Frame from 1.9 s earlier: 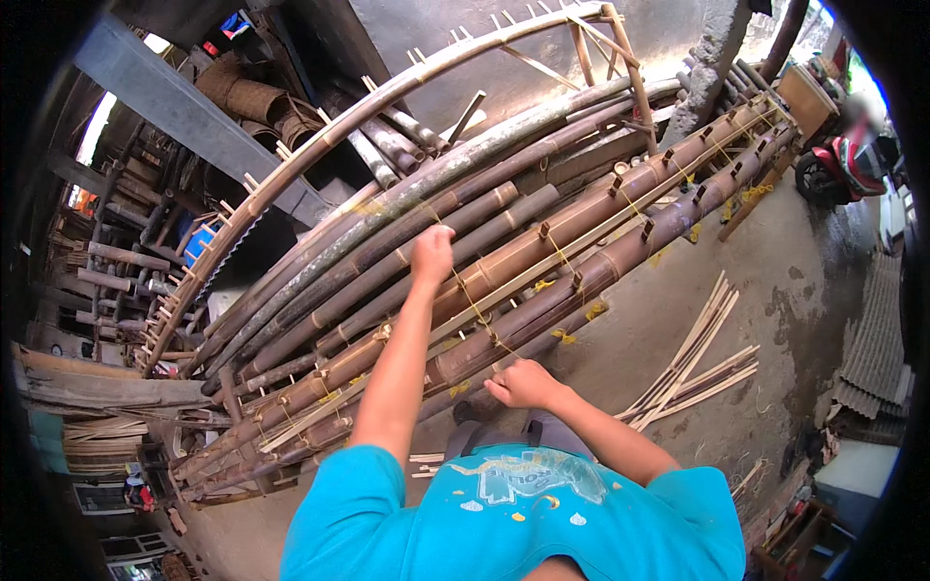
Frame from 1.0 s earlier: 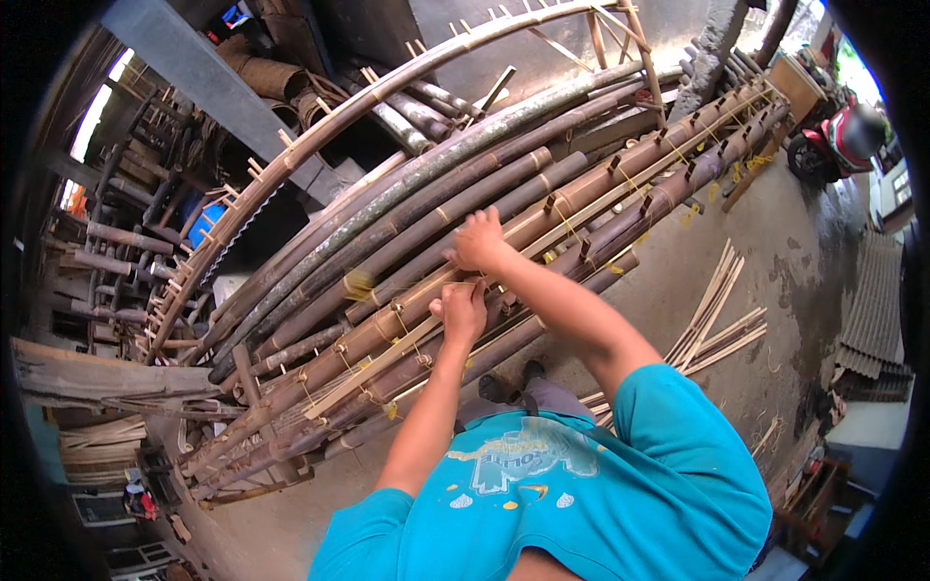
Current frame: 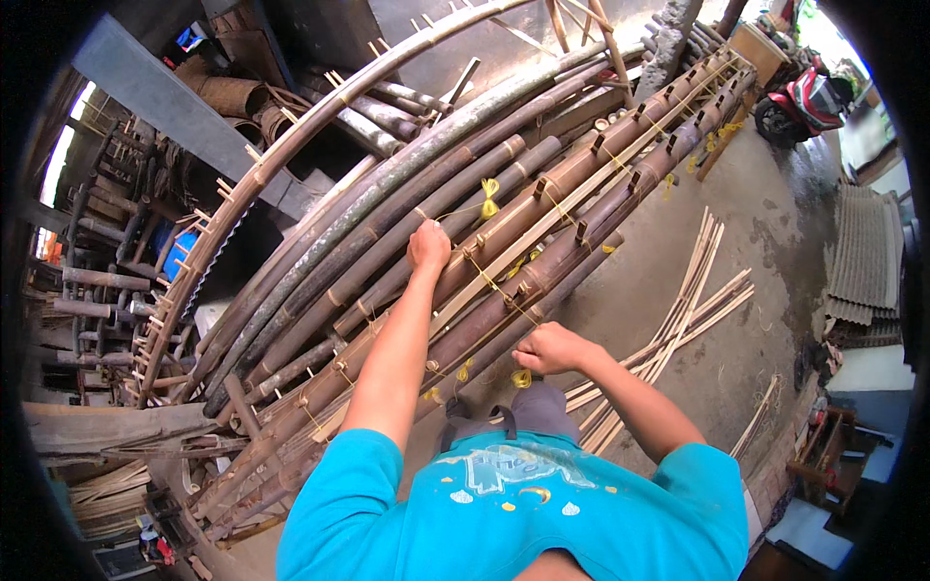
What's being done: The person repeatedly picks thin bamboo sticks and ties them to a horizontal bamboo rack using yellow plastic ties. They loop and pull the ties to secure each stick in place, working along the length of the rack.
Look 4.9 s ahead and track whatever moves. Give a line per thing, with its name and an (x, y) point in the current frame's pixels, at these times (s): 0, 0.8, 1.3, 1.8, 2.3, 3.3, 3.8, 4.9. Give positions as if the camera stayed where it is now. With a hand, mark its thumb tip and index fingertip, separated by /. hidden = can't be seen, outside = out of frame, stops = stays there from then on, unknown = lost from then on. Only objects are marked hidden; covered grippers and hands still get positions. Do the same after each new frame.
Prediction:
yellow plastic tie: (413, 343) (418, 354) (414, 355) (379, 340) (406, 343) (420, 380) (417, 383) (414, 339)
left hand: (437, 222)/(436, 230) (398, 351)/(395, 345) (420, 355)/(410, 339) (408, 347)/(406, 341) (370, 272)/(377, 272) (355, 337)/(349, 317) (352, 345)/(344, 337) (350, 399)/(348, 387)
right hand: (517, 356)/(531, 360) (443, 392)/(438, 394) (445, 339)/(435, 338) (362, 317)/(380, 343) (434, 419)/(448, 412) (362, 455)/(368, 453) (338, 456)/(345, 456) (436, 458)/(448, 450)

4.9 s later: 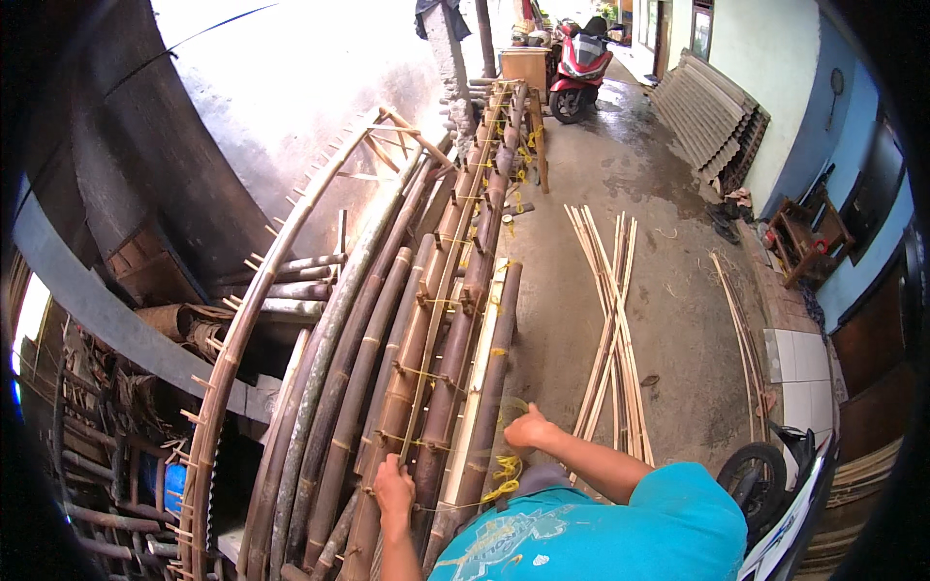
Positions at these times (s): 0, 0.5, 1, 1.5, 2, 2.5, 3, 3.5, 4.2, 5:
yellow plastic tie: hidden (428, 445) (375, 453) (419, 442) (423, 442) (392, 498) hidden hidden hidden hidden
yellow plastic tie: hidden hidden (385, 495) (385, 495) (385, 495) (385, 495) (384, 495) (399, 501) (423, 453) hidden
left hand: (407, 467)/(399, 457) (415, 447)/(409, 441) (409, 441)/(407, 441) (388, 430)/(396, 431) (358, 426)/(360, 432) (407, 503)/(398, 501) (399, 493)/(401, 493) (348, 471)/(359, 469) (347, 410)/(338, 422) (602, 365)/(599, 357)
right hand: (510, 464)/(514, 457) (455, 458)/(448, 458) (348, 448)/(360, 441) (456, 481)/(469, 477) (495, 408)/(507, 418) (442, 484)/(436, 502) (341, 488)/(355, 476) (440, 540)/(459, 534) (554, 425)/(550, 432) (633, 347)/(635, 349)

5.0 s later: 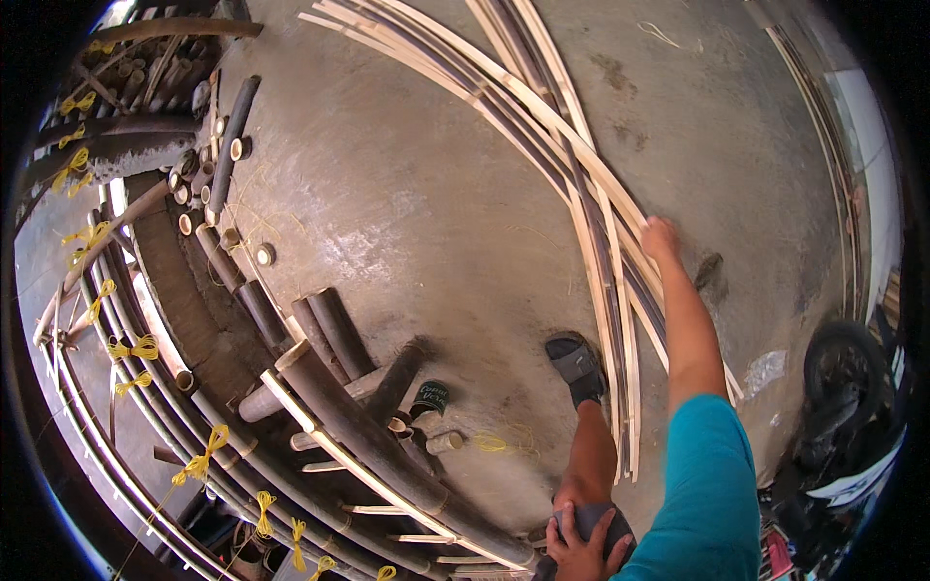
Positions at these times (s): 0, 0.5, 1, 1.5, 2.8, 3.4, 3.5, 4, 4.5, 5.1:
left hand: (618, 537)/(609, 509) (579, 546)/(570, 519) outside outside unknown
right hand: (648, 226)/(651, 220) (705, 369)/(709, 318) unknown

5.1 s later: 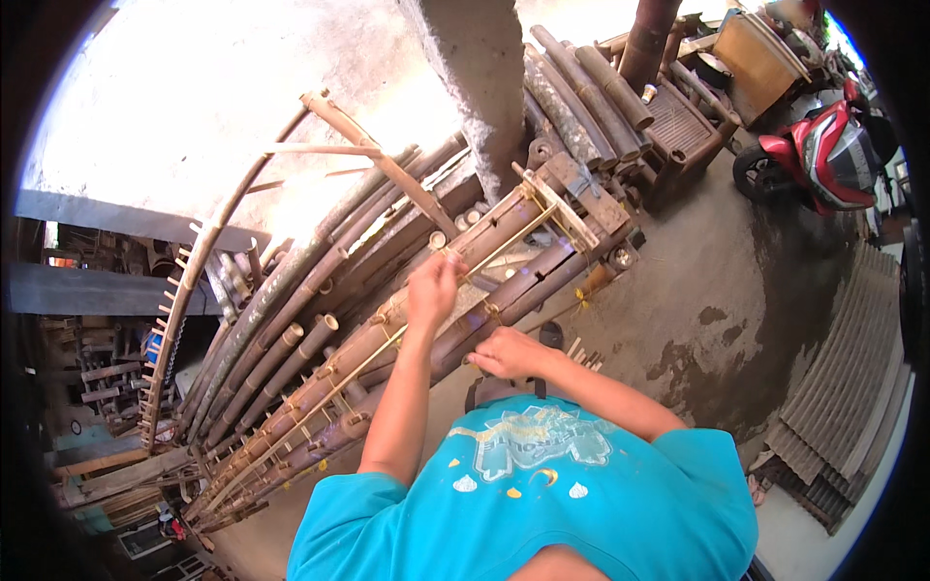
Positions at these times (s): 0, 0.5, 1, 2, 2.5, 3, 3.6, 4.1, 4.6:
long thin bamboo strip: (375, 354) (375, 354) (419, 326) (428, 314) (393, 343) (377, 362) (329, 385) (342, 380) (342, 380)
yellow plastic tie: (472, 312) (478, 300) (466, 287) stops
yellow plastic tie: (554, 212) (554, 212) (585, 256) (559, 247) (550, 235) (560, 245) (551, 223) stops
left hand: (450, 259)/(455, 261) (463, 214)/(450, 211) (537, 237)/(529, 226) (532, 213)/(536, 215) (487, 165)/(483, 172) (527, 244)/(518, 235) (535, 236)/(523, 232) (499, 236)/(485, 222) (395, 353)/(386, 335)
right hand: (476, 367)/(493, 371) (535, 322)/(535, 321) (640, 271)/(627, 263) (572, 295)/(586, 305) (569, 300)/(581, 308) (568, 297)/(562, 298) (540, 289)/(529, 283) (549, 298)/(541, 305) (451, 368)/(436, 371)

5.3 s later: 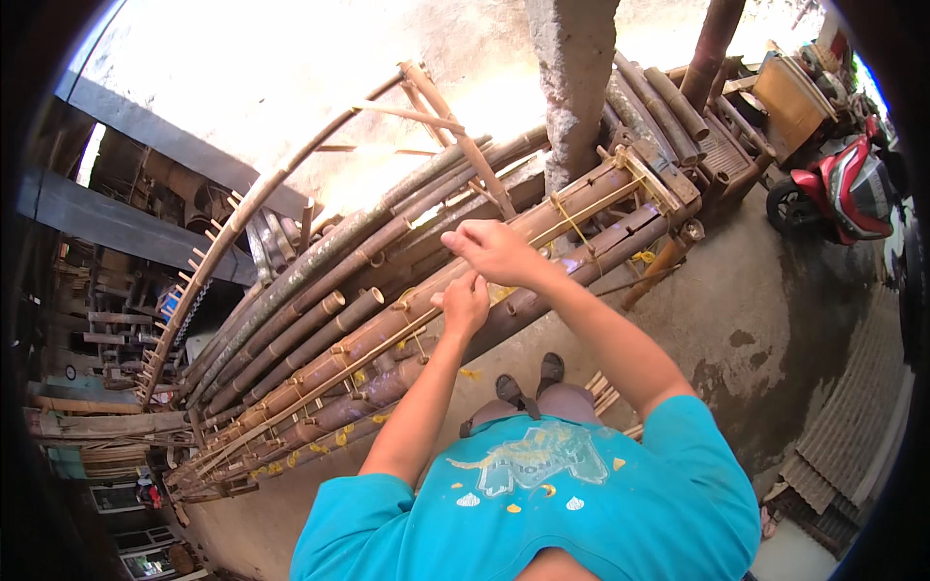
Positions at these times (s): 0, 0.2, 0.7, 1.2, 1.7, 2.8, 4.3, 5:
yellow plastic tie: (472, 266) (471, 250) (490, 281) (488, 272) (490, 283) (490, 283) hidden hidden
yellow plastic tie: hidden hidden hidden (419, 333) (324, 286) (425, 329) (425, 329) hidden
yellow plastic tie: hidden hidden hidden hidden (344, 380) (355, 384) (359, 367) (359, 367)
left hand: (482, 279)/(484, 278) (478, 279)/(478, 279) (467, 237)/(474, 236) (396, 223)/(398, 227) (418, 325)/(416, 317) (353, 330)/(353, 329) (312, 401)/(318, 397) (308, 392)/(316, 390)
right hand: (449, 236)/(467, 252) (450, 203)/(457, 229) (508, 340)/(525, 364) (551, 344)/(523, 346) (330, 310)/(339, 318) (385, 414)/(386, 411) (347, 420)/(338, 423) (309, 462)/(326, 465)

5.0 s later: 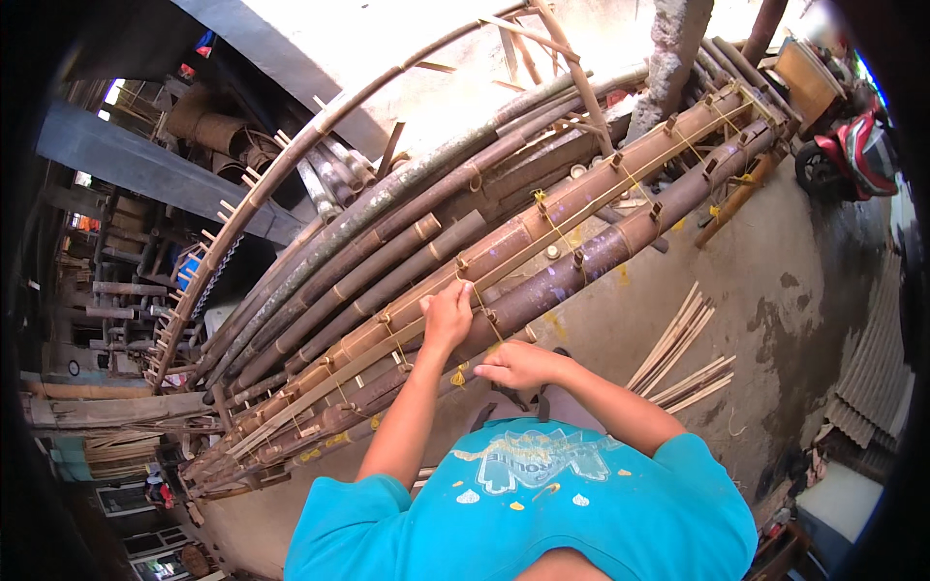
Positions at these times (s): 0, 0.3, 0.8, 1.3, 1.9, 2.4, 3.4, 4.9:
yellow plastic tie: hidden hidden hidden hidden (337, 372) (347, 390) (352, 374) (367, 362)
yellow plastic tie: (485, 312) (472, 292) (468, 292) (468, 292) hidden hidden hidden hidden
yellow plastic tie: (397, 346) (397, 350) (396, 356) (355, 328) (393, 350) stops
left hand: (468, 285)/(471, 286) (448, 212)/(455, 217) (395, 334)/(392, 321) (401, 329)/(403, 326) (383, 271)/(385, 270) (351, 380)/(347, 368) (336, 312)/(343, 312) (284, 342)/(293, 343)
right hand: (485, 377)/(506, 379) (490, 367)/(504, 371) (444, 377)/(435, 379) (355, 295)/(379, 299) (418, 409)/(432, 405) (361, 393)/(352, 398) (363, 437)/(375, 436) (312, 457)/(327, 458)

